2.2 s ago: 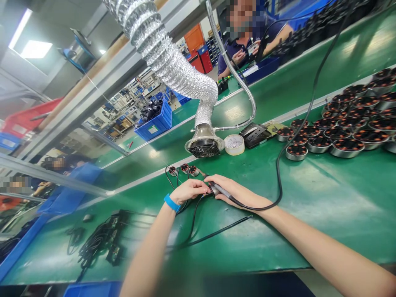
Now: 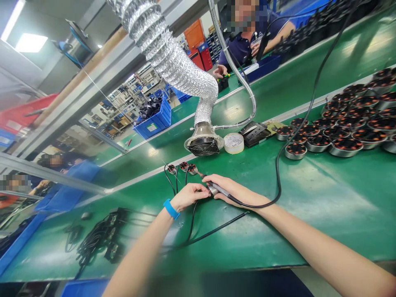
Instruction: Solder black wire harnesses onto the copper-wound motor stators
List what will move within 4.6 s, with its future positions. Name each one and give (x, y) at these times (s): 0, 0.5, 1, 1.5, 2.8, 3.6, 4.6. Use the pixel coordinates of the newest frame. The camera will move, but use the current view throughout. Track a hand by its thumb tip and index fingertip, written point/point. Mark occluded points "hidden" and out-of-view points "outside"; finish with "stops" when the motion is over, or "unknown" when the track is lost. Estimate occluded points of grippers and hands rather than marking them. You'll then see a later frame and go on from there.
soldering iron: (219, 189) (220, 188) (220, 189) (220, 189) (210, 182) (304, 163) (264, 177)
copper-wound motor stator: (210, 190) (210, 189) (210, 188) (210, 189) (185, 170) (197, 175) (197, 175)
copper-wound motor stator: hidden hidden hidden hidden hidden (292, 153) (238, 182)
single black harness cable: (206, 235) (206, 235) (206, 235) (206, 235) (206, 235) (220, 225) (204, 231)
left hand: (212, 195)/(208, 196) (208, 196)/(201, 197) (207, 194)/(204, 195) (205, 196)/(202, 197) (195, 182)/(196, 183) (221, 226)/(224, 233) (197, 160)/(196, 160)
right hand: (216, 195)/(204, 184) (215, 195)/(204, 182) (217, 195)/(205, 182) (217, 195)/(204, 183) (196, 182)/(190, 170) (308, 164)/(281, 152) (253, 185)/(250, 168)

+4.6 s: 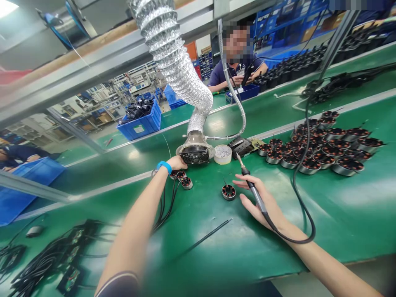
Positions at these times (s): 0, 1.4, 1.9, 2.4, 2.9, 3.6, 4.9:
soldering iron: (252, 188) (225, 192) (224, 195) stops
copper-wound motor stator: (229, 192) (217, 194) (213, 194) stops
thin silver solder wire: (167, 144) (170, 147) (163, 154) (162, 154) (163, 153) (161, 157) (160, 153)
left hand: (187, 167)/(186, 167) (186, 179)/(185, 176) (198, 192)/(196, 192) (202, 193)/(200, 195) (202, 190)/(202, 191) (207, 202)/(207, 209) (212, 183)/(210, 192)
right hand: (242, 196)/(240, 179) (213, 198)/(218, 179) (211, 199)/(215, 183) (211, 199)/(215, 183) stops

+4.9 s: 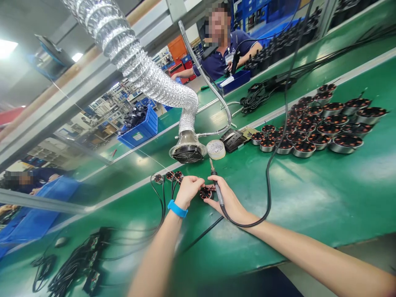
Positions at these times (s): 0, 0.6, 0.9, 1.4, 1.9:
left hand: (206, 180)/(205, 189) (207, 185)/(207, 190) (211, 183)/(209, 193) (210, 188)/(208, 196) (212, 192)/(212, 196)
right hand: (207, 199)/(209, 180) (212, 194)/(214, 180) (218, 190)/(213, 181) (216, 193)/(210, 184) (212, 200)/(209, 185)

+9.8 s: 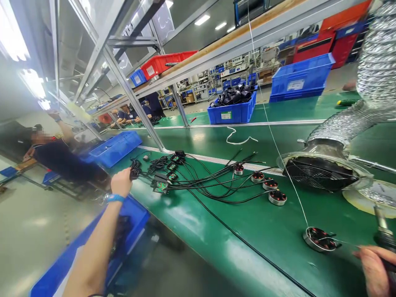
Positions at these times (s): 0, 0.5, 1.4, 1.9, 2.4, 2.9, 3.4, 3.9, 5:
soldering iron: outside (392, 270) (391, 274) outside outside outside outside outside (387, 275)
copper-wound motor stator: (321, 239) (321, 239) (321, 239) (321, 239) (321, 239) (321, 239) (321, 239) (321, 239) (331, 243)
thin silver solder wire: (275, 144) (275, 144) (275, 144) (275, 144) (275, 144) (275, 144) (264, 158) (255, 169) (260, 145)
single black harness cable: hidden hidden hidden hidden hidden (264, 248) (264, 248) (243, 238) hidden
left hand: (128, 177)/(129, 169) (143, 180)/(144, 168) (217, 174)/(216, 176) (226, 168)/(222, 165) (194, 160)/(195, 164) (224, 264)/(226, 244) (338, 263)/(346, 260) outside (340, 246)/(327, 244)

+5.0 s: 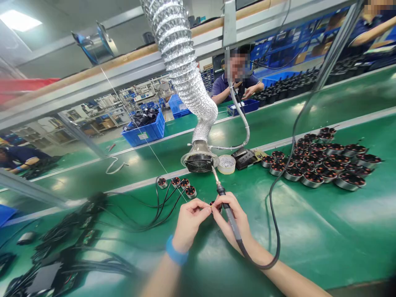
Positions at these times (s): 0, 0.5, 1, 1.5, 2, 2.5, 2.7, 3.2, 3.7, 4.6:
soldering iron: (228, 211) (224, 213) (223, 219) (228, 213) (227, 215) (228, 213) (240, 208) (257, 215) stops
thin silver solder wire: (158, 158) (157, 159) (161, 161) (161, 164) (159, 168) (161, 172) (162, 176) stops
left hand: (212, 209)/(210, 211) (209, 208)/(205, 210) (214, 221)/(209, 222) (213, 219)/(210, 223) (213, 218)/(208, 221) (210, 211)/(208, 215) (207, 208)/(207, 214) stops
right hand: (214, 207)/(216, 207) (213, 211)/(212, 211) (214, 215)/(209, 215) (213, 212)/(212, 206) (214, 213)/(213, 210) (217, 207)/(215, 206) (228, 199)/(224, 191) (233, 208)/(228, 210) (232, 208)/(227, 210) (233, 204)/(227, 204)

